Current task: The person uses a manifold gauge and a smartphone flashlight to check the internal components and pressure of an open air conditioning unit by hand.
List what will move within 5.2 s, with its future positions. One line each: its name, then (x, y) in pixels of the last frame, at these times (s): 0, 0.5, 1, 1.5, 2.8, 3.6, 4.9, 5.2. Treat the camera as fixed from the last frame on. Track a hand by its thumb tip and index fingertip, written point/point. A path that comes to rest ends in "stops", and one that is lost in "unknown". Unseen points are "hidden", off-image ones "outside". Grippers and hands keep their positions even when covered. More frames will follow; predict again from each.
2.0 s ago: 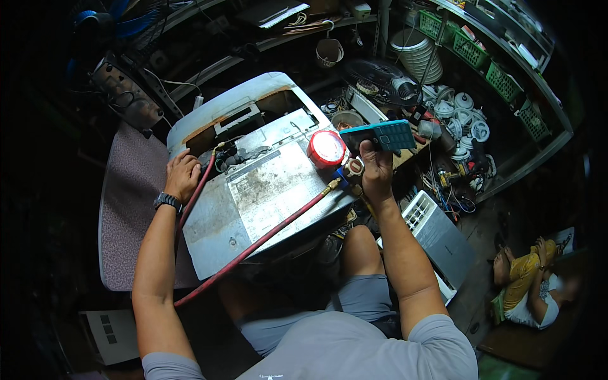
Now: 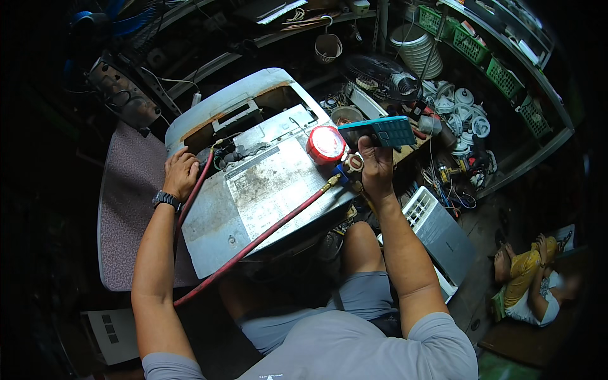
teal mobile phone: (376, 133) (377, 132) (379, 132) (377, 132) (391, 138) (357, 101) (325, 89) (309, 92)
left hand: (196, 164)/(197, 163) (195, 165)/(197, 163) (196, 164)/(197, 163) (196, 165)/(198, 164) (197, 168)/(199, 166) (198, 179)/(202, 167) unknown
right hand: (361, 140)/(365, 128) (364, 139)/(363, 127) (367, 137)/(363, 132) (366, 137)/(363, 130) (375, 142)/(379, 129) (342, 110)/(347, 96) (311, 93)/(315, 88) (302, 100)/(300, 85)

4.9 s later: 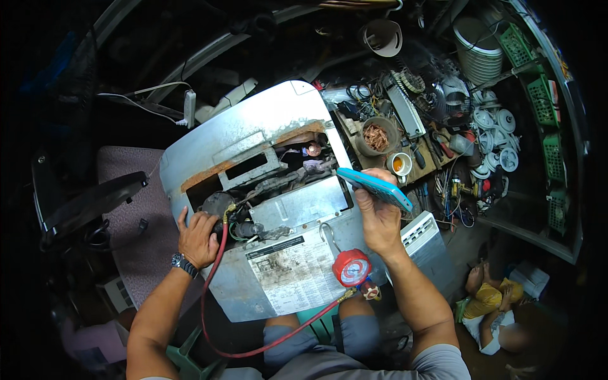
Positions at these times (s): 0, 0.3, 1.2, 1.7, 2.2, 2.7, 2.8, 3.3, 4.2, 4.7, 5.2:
teal mobile phone: (375, 188) (354, 199) (346, 207) (344, 208) (337, 208) (329, 214) (324, 212) (310, 132) (280, 202) (277, 192) (258, 200)
right hand: (356, 190)/(363, 176) (342, 201)/(344, 181) (332, 215)/(331, 184) (335, 217)/(331, 185) (330, 217)/(323, 185) (318, 223)/(308, 196) (314, 219)/(304, 193) (294, 151)/(290, 132) (275, 213)/(260, 185) (274, 205)/(261, 187) (253, 214)/(245, 197)

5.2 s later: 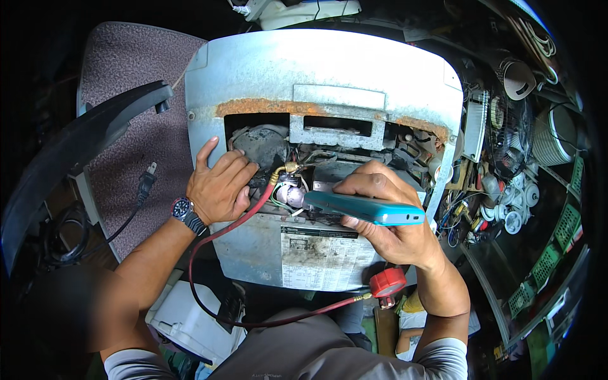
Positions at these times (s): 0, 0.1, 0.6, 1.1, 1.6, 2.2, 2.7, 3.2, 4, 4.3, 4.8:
teal mobile phone: (364, 208) (370, 207) (386, 212) (397, 209) (445, 205) (458, 222) (459, 227) (449, 227) (448, 222) (446, 217) (438, 211)
right hand: (347, 223)/(343, 191) (351, 219)/(347, 188) (368, 222)/(365, 193) (383, 216)/(380, 184) (427, 208)/(436, 184) (444, 214)/(459, 202) (454, 227)/(456, 214) (445, 226)/(446, 218) (443, 221)/(444, 211) (441, 216)/(441, 207) (433, 209)/(434, 199)

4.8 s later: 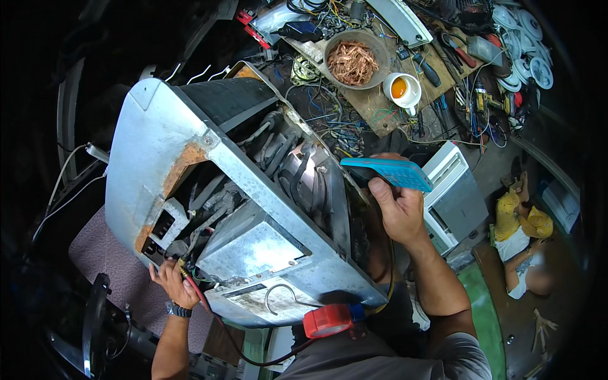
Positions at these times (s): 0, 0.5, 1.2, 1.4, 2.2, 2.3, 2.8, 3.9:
teal mobile phone: (386, 175) (353, 164) (338, 163) (362, 160) (433, 200) (430, 206) (389, 248) (295, 246)
right hand: (371, 181)/(369, 164) (344, 169)/(339, 155) (330, 171)/(329, 155) (352, 174)/(346, 159) (410, 213)/(410, 186) (406, 218)/(406, 190) (354, 251)/(372, 223) (282, 230)/(261, 233)

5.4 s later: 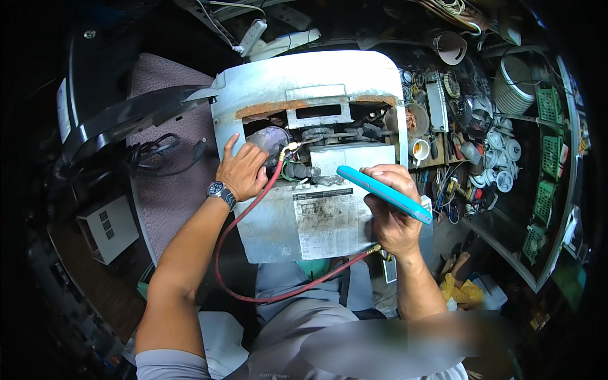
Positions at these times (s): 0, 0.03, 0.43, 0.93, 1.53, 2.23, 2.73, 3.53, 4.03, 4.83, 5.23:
teal mobile phone: (384, 193) (382, 197) (362, 216) (353, 213) (375, 217) (361, 223) (316, 243) (396, 202) (369, 202) (400, 180) (387, 185)
right hand: (357, 199)/(371, 176) (357, 202)/(373, 180) (342, 219)/(354, 199) (333, 217)/(346, 198) (355, 217)/(370, 204) (343, 222)/(359, 207) (312, 247)/(316, 226) (384, 203)/(401, 183) (362, 203)/(374, 180) (388, 180)/(402, 164) (381, 189)/(391, 166)

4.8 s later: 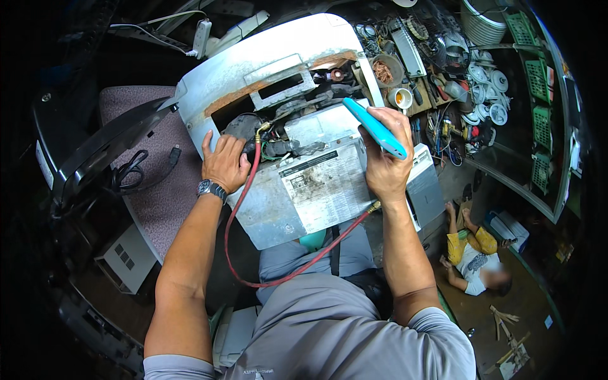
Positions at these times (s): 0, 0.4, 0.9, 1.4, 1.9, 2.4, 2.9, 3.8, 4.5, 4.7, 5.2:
teal mobile phone: (375, 128) (364, 137) (375, 108) (369, 94) (364, 113) (343, 140) (407, 119) (417, 120) (400, 122) (398, 122) (387, 117)
right hand: (364, 132)/(371, 112) (359, 143)/(360, 117) (365, 114)/(367, 96) (356, 98)/(360, 82) (352, 119)/(355, 100) (337, 145)/(335, 118) (392, 122)/(403, 107) (404, 124)/(412, 108) (387, 127)/(395, 111) (385, 126)/(393, 109) (374, 123)/(380, 107)

